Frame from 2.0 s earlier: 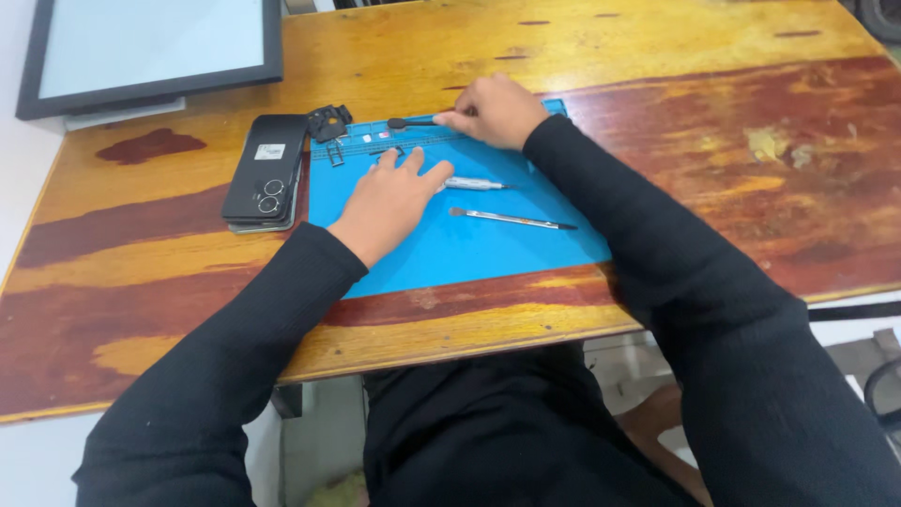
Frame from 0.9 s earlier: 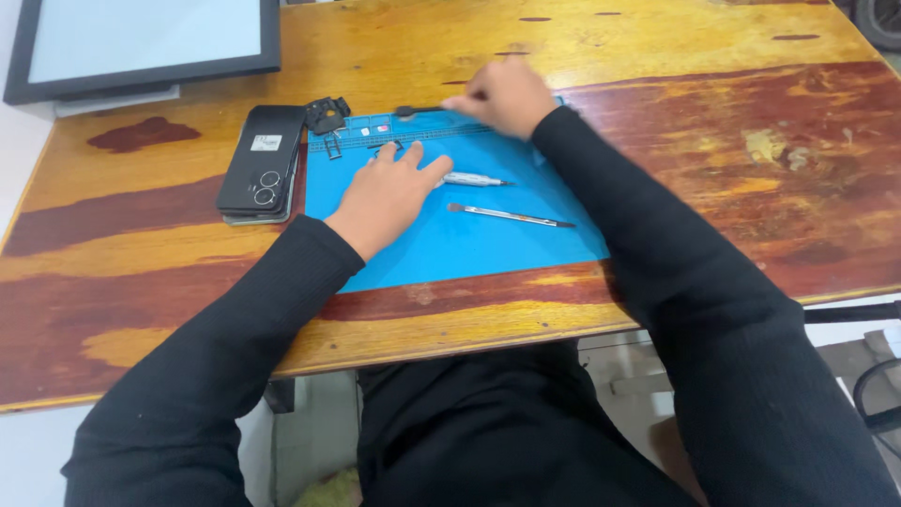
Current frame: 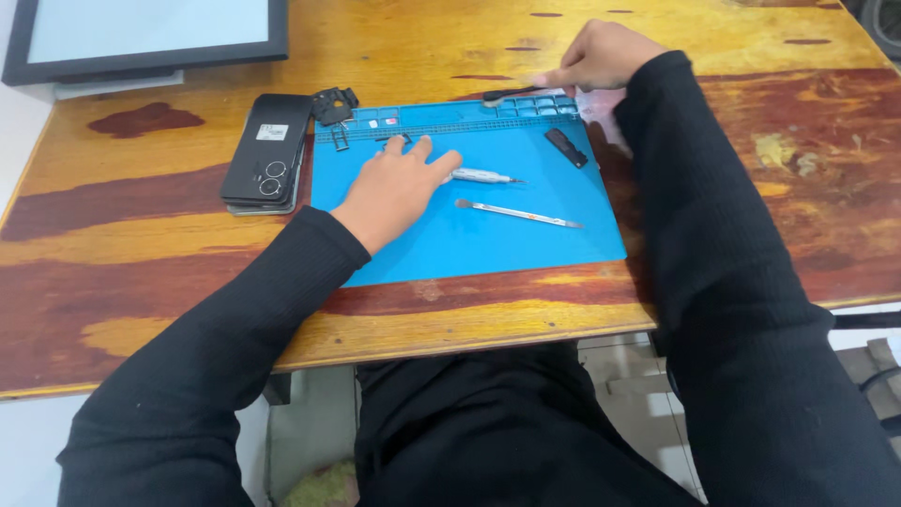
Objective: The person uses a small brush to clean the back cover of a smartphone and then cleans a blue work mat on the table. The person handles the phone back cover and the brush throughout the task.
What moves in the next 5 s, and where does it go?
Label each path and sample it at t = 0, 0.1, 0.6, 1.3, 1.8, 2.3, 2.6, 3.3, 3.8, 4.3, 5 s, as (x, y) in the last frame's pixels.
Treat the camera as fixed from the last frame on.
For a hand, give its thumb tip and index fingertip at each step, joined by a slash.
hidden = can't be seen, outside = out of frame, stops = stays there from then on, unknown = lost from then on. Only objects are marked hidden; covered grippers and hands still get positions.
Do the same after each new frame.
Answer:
small black brush: (524, 90) (521, 92) (528, 98) (523, 89) (523, 88) (524, 101) (520, 100) (515, 100) (473, 104) (464, 103) (416, 103)
right hand: (538, 82)/(571, 87) (539, 88)/(574, 94) (541, 96)/(576, 100) (538, 82)/(574, 68) (534, 82)/(570, 62) (534, 93)/(571, 73) (531, 89)/(575, 70) (534, 87)/(565, 82) (486, 101)/(520, 109) (478, 98)/(516, 102) (436, 94)/(468, 93)

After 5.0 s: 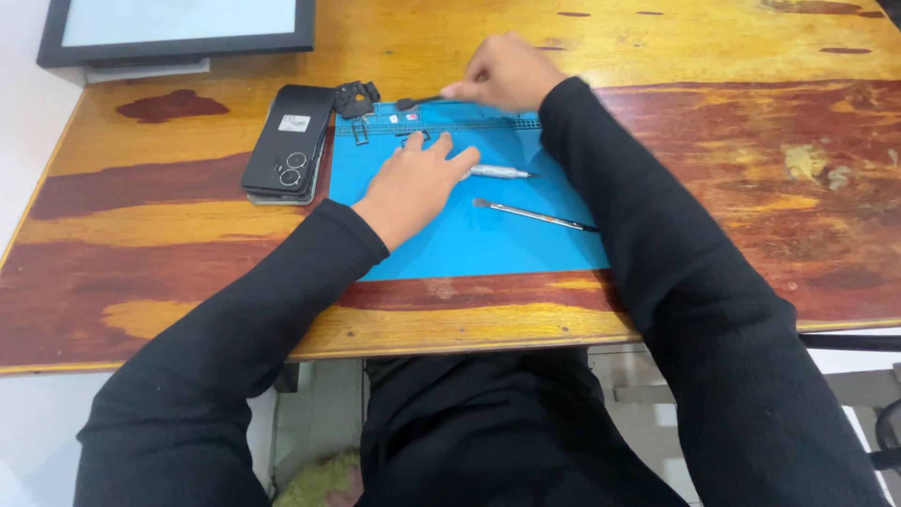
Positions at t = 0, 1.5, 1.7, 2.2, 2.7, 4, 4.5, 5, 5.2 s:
small black brush: (435, 99) (456, 99) (462, 95) (523, 94) (569, 96) (590, 85) (601, 87) (632, 90) (557, 80)
left hand: (451, 176)/(466, 159) (451, 174)/(467, 155) (452, 174)/(468, 155) (452, 174)/(470, 156) (461, 172)/(459, 130) stops
right hand: (455, 90)/(488, 89) (464, 93)/(498, 93) (480, 91)/(512, 94) (533, 91)/(569, 90) (584, 93)/(620, 92) (611, 82)/(644, 77) (616, 78)/(650, 79) (646, 79)/(675, 84) (578, 72)/(608, 69)

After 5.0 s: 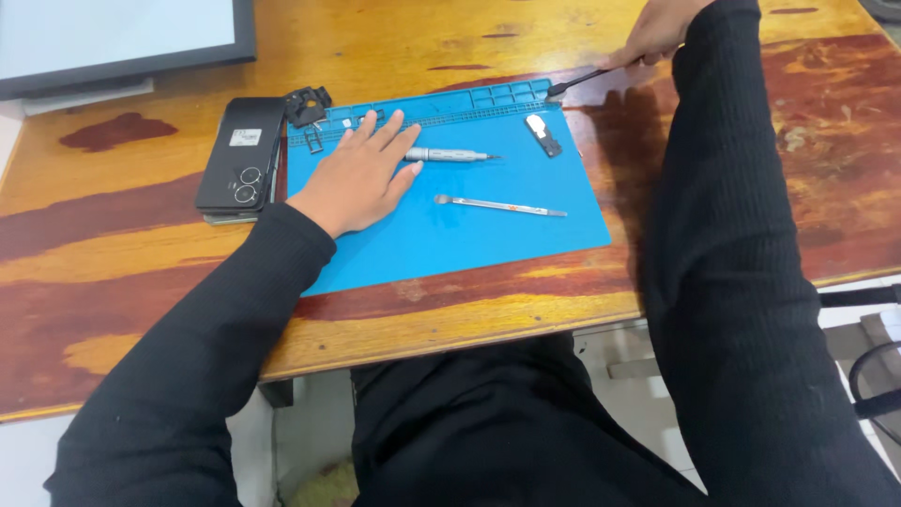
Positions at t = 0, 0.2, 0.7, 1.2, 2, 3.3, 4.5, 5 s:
small black brush: (588, 76) (514, 72) (526, 71) (565, 85) (575, 84) (503, 76) (499, 99) (504, 97)
right hand: (601, 64)/(630, 67) (533, 63)/(563, 57) (545, 63)/(574, 63) (582, 79)/(615, 72) (576, 71)/(607, 77) (525, 75)/(565, 67) (507, 97)/(541, 89) (519, 96)/(549, 89)

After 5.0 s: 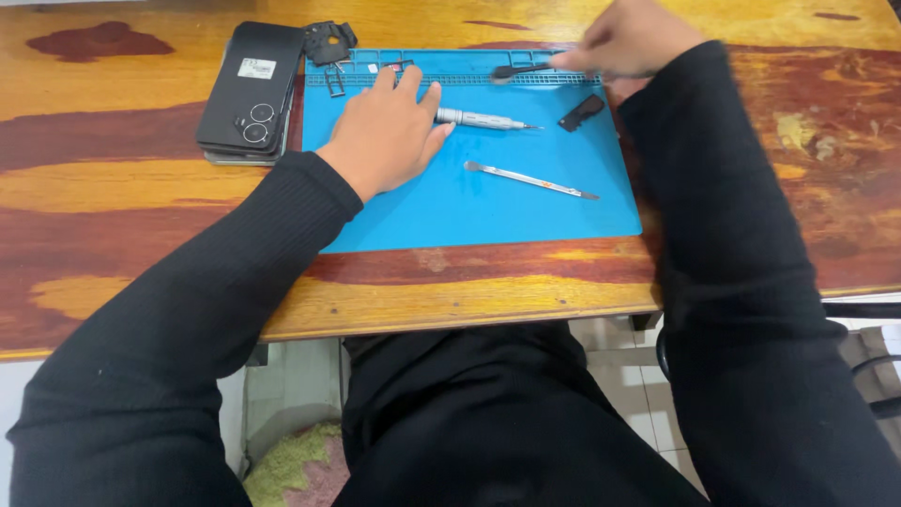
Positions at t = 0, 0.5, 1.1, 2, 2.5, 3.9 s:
small black brush: (538, 66) (544, 66) (557, 66) (515, 71) (518, 69) (483, 75)
silver precision screwdriver: (483, 120) (481, 107) (480, 101) (481, 123) stops
left hand: (445, 132)/(430, 87) (448, 131)/(427, 90) (444, 125)/(435, 103) (434, 124)/(426, 108) (435, 124)/(427, 106) (427, 125)/(424, 102)
right hand: (555, 68)/(584, 66) (559, 69)/(588, 66) (573, 62)/(602, 69) (531, 70)/(562, 68) (534, 66)/(566, 54) (504, 73)/(537, 61)

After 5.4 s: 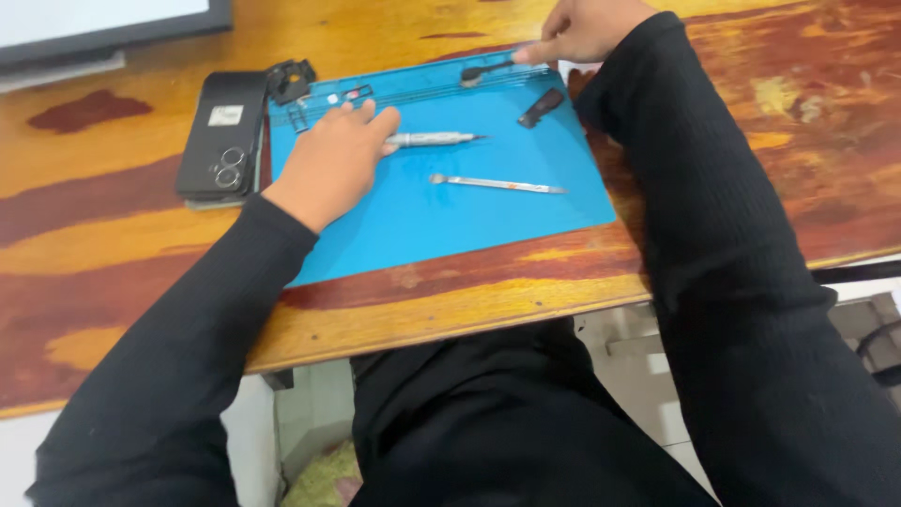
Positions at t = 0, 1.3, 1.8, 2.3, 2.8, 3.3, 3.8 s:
small black brush: (504, 65) (592, 34) (574, 34) (555, 34) (563, 37) (542, 45) (561, 55)
right hand: (530, 60)/(562, 49) (599, 11)/(614, 10) unknown

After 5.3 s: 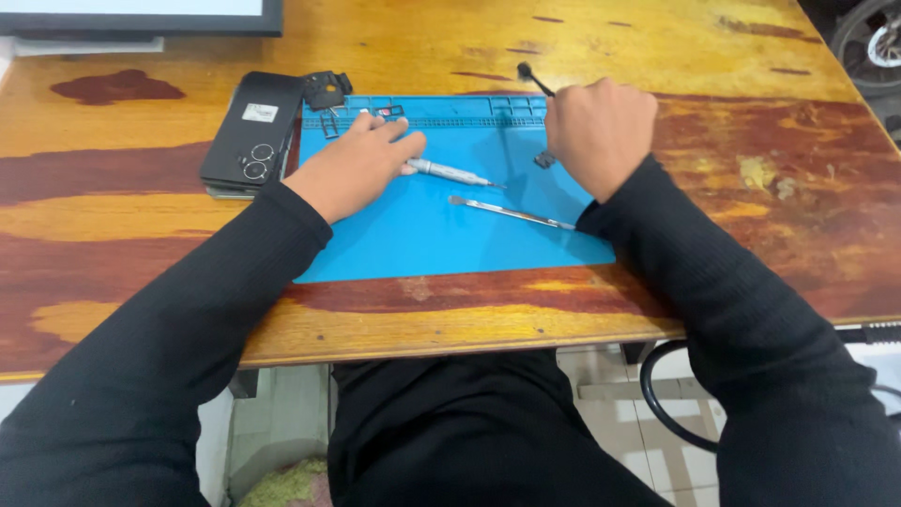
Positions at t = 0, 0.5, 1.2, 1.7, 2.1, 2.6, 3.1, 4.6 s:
small black brush: (543, 89) (527, 109) (527, 105) (538, 81) (553, 96) (567, 85) (536, 92) (590, 88)
silver precision screwdriver: (450, 172) (449, 173) (445, 175) (443, 173) (447, 159) (454, 145) stops
left hand: (408, 168)/(412, 149) (407, 169)/(415, 147) (402, 167)/(414, 147) (403, 171)/(409, 151) (422, 171)/(410, 133) (438, 171)/(438, 132) stops
right hand: (559, 105)/(574, 121) (535, 124)/(558, 135) (535, 110)/(557, 124) (541, 97)/(564, 112) (570, 98)/(572, 91) (575, 80)/(576, 84) (565, 89)/(568, 92) (615, 81)/(621, 125)

